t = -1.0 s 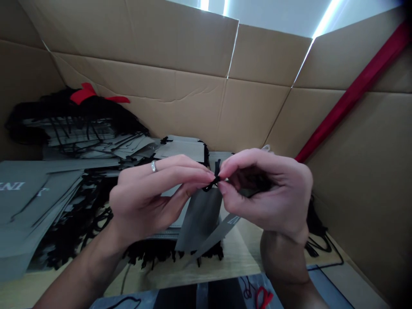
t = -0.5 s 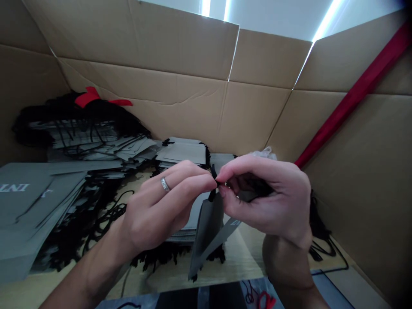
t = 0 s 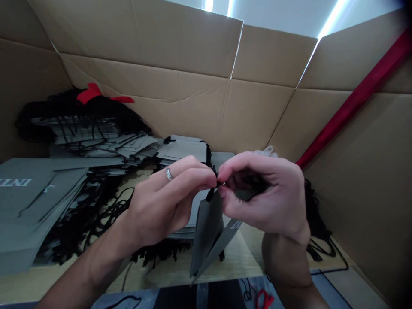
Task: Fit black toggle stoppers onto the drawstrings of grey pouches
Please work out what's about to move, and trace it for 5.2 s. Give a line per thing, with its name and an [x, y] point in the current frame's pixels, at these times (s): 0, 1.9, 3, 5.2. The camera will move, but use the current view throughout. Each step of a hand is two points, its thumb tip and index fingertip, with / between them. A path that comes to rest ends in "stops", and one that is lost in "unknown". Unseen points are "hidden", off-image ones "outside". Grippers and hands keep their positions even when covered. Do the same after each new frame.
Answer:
grey drawstring pouch: [210, 230] [236, 290] [207, 228] [199, 243]
black toggle stopper: [218, 183] [196, 222] [211, 185] [206, 189]
left hand: [203, 184]/[216, 188] [185, 216]/[196, 220] [202, 194]/[211, 188] unknown
right hand: [223, 191]/[221, 187] [200, 232]/[200, 224] [220, 190]/[215, 191] [214, 197]/[211, 194]

